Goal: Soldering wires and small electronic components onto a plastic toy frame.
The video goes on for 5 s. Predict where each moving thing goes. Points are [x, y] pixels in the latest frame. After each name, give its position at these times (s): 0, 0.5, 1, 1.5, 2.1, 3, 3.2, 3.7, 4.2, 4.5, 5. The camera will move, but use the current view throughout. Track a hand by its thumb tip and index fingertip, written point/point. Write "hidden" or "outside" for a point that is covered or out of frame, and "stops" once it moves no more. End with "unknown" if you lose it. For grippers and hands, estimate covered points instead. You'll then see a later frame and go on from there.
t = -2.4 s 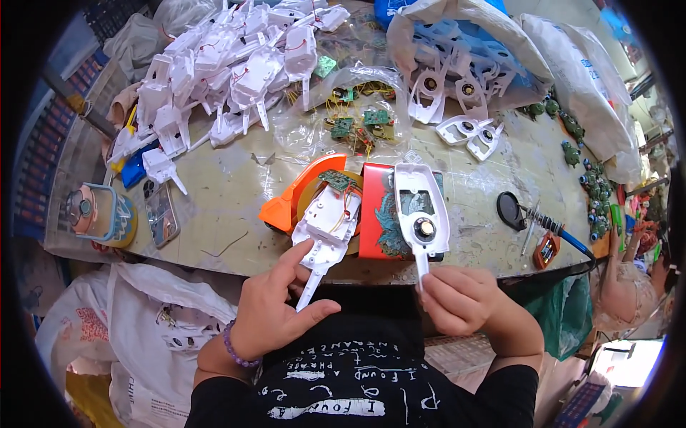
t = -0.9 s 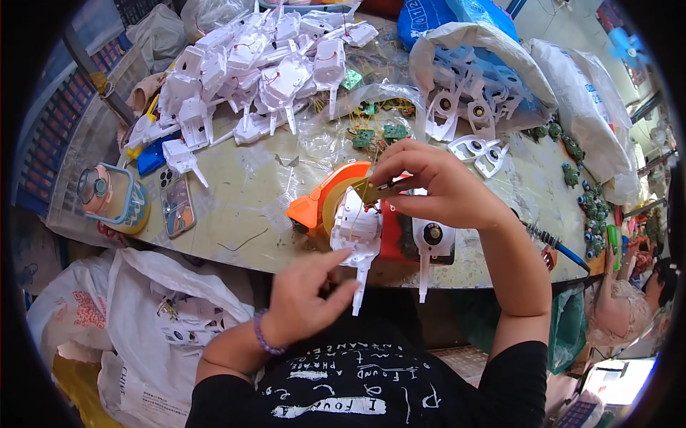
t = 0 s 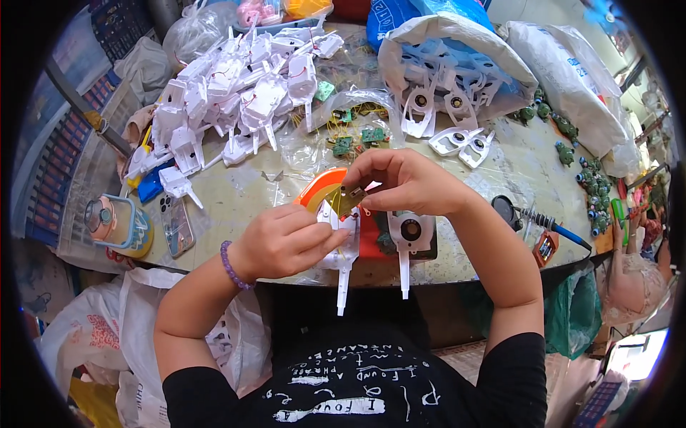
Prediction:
circuit board with yellow wires: [347, 200] [344, 203] [352, 204] [353, 209] [353, 216] hidden hidden hidden hidden hidden hidden
blue-handled soldering iron: [554, 226] [554, 226] [554, 226] [554, 226] [554, 226] [554, 226] [554, 226] [554, 226] [554, 226] [563, 228] [501, 293]
left hand: [317, 243]/[342, 234] [341, 171]/[343, 161] [369, 174]/[373, 161] [366, 180]/[369, 172] [368, 189]/[370, 180] [384, 217]/[386, 209] [388, 215]/[386, 209] [388, 214]/[385, 210] [381, 210]/[379, 204] [391, 213]/[388, 206] [391, 209]/[384, 205]
right hand: [365, 207]/[345, 184] [365, 209]/[363, 196] [379, 171]/[379, 162] [382, 187]/[386, 183] [386, 196]/[390, 185] [429, 230]/[423, 229] [426, 225]/[424, 226] [431, 220]/[425, 221] [547, 248]/[552, 245] [572, 222]/[566, 222] [528, 326]/[533, 311]

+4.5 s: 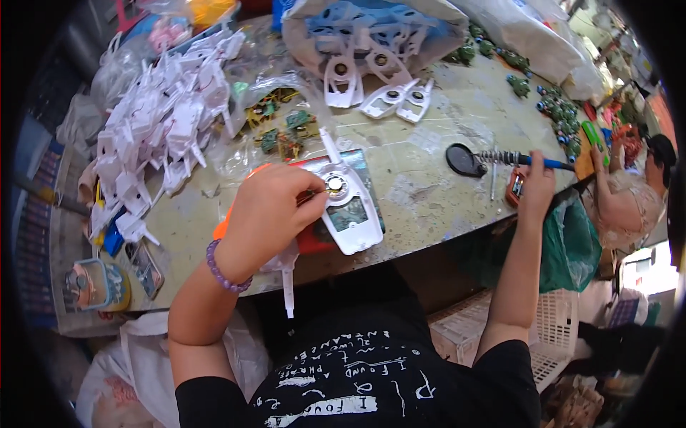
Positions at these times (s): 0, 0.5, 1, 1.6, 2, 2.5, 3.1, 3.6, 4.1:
blue-handled soldering iron: [532, 160] [455, 255] [385, 247] [384, 247] [384, 254] [439, 252] [432, 242] [414, 233] [411, 233]
right hand: [539, 152]/[534, 153] [508, 288]/[511, 268] [413, 267]/[423, 254] [399, 269]/[409, 259] [390, 275]/[398, 265] [458, 286]/[464, 266] [438, 268]/[449, 256] [412, 265]/[426, 252] [408, 264]/[417, 253]

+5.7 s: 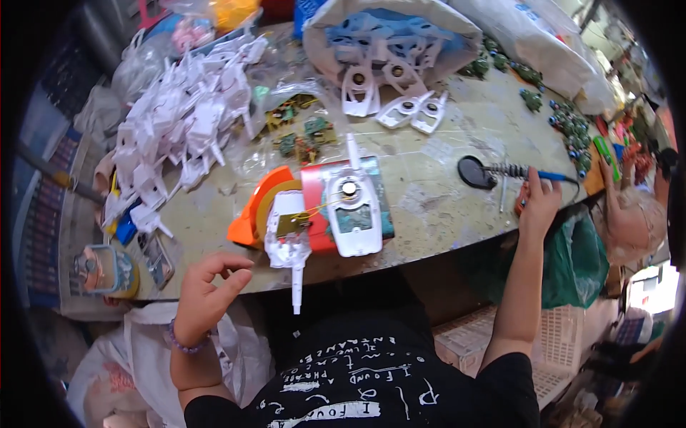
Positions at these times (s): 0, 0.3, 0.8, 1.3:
white toy front shell with speaker: [352, 204] [352, 204] [328, 193] [285, 233]
left hand: [242, 274]/[244, 270] [246, 253]/[245, 246] [274, 226]/[277, 214] [265, 267]/[259, 243]
right hand: [531, 167]/[540, 168] [425, 186]/[428, 182] [274, 154]/[278, 133] [315, 296]/[304, 285]

